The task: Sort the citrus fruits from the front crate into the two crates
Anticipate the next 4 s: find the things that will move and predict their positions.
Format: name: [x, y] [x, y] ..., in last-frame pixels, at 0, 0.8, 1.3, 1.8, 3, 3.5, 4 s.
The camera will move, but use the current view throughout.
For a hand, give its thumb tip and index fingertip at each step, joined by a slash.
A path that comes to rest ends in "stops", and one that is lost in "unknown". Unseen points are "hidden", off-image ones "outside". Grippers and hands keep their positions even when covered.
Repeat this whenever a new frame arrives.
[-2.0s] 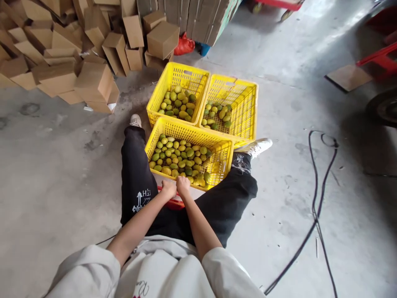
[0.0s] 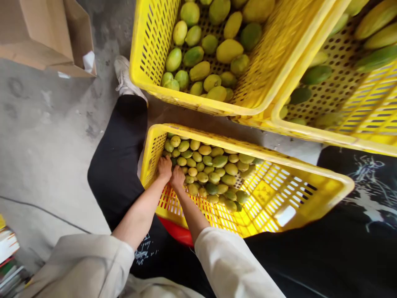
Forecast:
large pale green citrus fruit: hidden hidden hidden [192, 166] [178, 203] [179, 201] [182, 206]
small green-yellow citrus fruit: hidden [181, 170] [196, 172] [228, 190] [206, 215] [209, 215] [209, 209]
left hand: [169, 162]/[173, 161] [174, 148]/[168, 140] [174, 148]/[171, 140] [196, 177]/[194, 164] [177, 194]/[181, 200] [185, 193]/[181, 196] [194, 198]/[185, 202]
right hand: [176, 171]/[174, 168] [178, 173]/[178, 167] [192, 175]/[191, 168] [221, 196]/[223, 181] [206, 205]/[204, 208] [202, 203]/[207, 208] [207, 197]/[208, 205]

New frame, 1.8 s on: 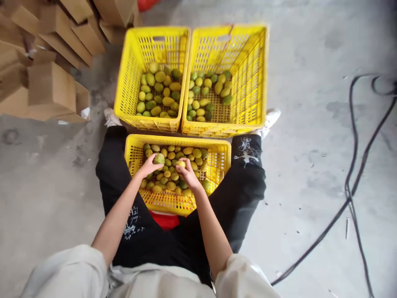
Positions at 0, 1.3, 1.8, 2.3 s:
large pale green citrus fruit: [159, 159] [154, 190] [156, 189] [159, 193]
small green-yellow citrus fruit: [181, 165] [176, 193] [178, 194] [179, 192]
left hand: [163, 165]/[160, 158] [153, 181]/[156, 184] [158, 179]/[156, 183] [165, 181]/[159, 186]
right hand: [175, 167]/[178, 162] [173, 184]/[173, 187] [171, 184]/[176, 187] [176, 182]/[176, 187]

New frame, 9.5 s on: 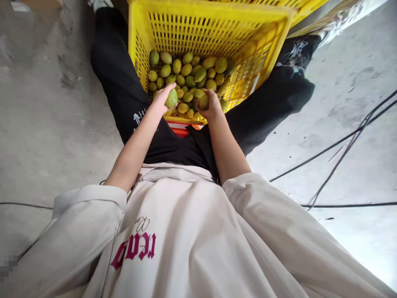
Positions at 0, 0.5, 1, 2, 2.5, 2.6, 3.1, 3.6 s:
right hand: [205, 88]/[206, 93] [207, 93]/[204, 96] [209, 83]/[204, 90] [201, 80]/[201, 89] [210, 82]/[210, 90] [213, 83]/[211, 90] [212, 82]/[211, 89] [207, 87]/[207, 90]

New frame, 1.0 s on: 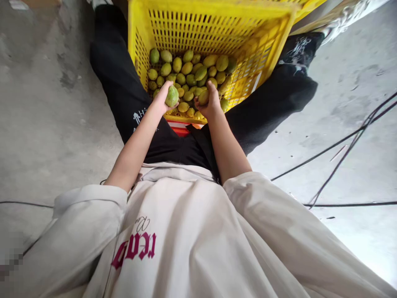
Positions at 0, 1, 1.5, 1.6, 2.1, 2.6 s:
left hand: [168, 78]/[175, 82] [159, 70]/[177, 79] [159, 71]/[177, 80] [159, 70]/[177, 80] [162, 74]/[176, 80] [168, 67]/[177, 78]
right hand: [209, 82]/[204, 89] [201, 79]/[201, 88] [211, 81]/[210, 88] [214, 82]/[211, 88] [212, 81]/[211, 87] [207, 86]/[208, 88]

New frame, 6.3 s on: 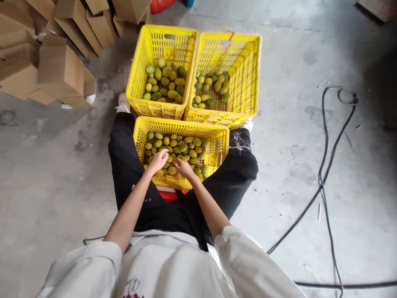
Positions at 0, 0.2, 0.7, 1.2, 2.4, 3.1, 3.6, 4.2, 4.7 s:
round yellow citrus fruit: hidden hidden hidden hidden hidden hidden [174, 166] [167, 155] [163, 172]
oval yellow-green citrus fruit: hidden hidden hidden hidden [193, 149] [193, 151] [192, 150] [191, 148] [191, 173]
left hand: [166, 157]/[169, 156] [163, 169]/[164, 168] [171, 173]/[172, 169] [172, 174]/[174, 170] [176, 176]/[174, 171] [178, 176]/[175, 172] [179, 165]/[178, 165] [166, 145]/[172, 150] [168, 159]/[165, 164]
right hand: [176, 165]/[172, 164] [178, 174]/[180, 174] [181, 170]/[180, 172] [184, 161]/[182, 166] [192, 153]/[194, 150] [191, 153]/[193, 149] unknown

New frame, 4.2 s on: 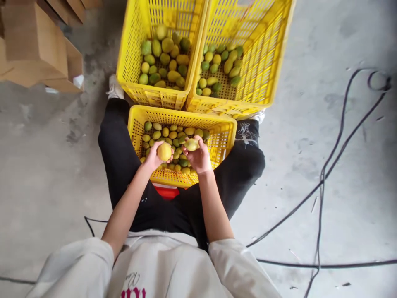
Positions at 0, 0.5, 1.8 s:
round yellow citrus fruit: [164, 151] [160, 171] [157, 169]
oval yellow-green citrus fruit: [192, 145] [191, 171] [193, 167]
left hand: [163, 141]/[170, 146] [166, 157]/[163, 162] [158, 155]/[159, 160]
right hand: [196, 138]/[194, 139] [187, 152]/[191, 162] [193, 162]/[194, 161]

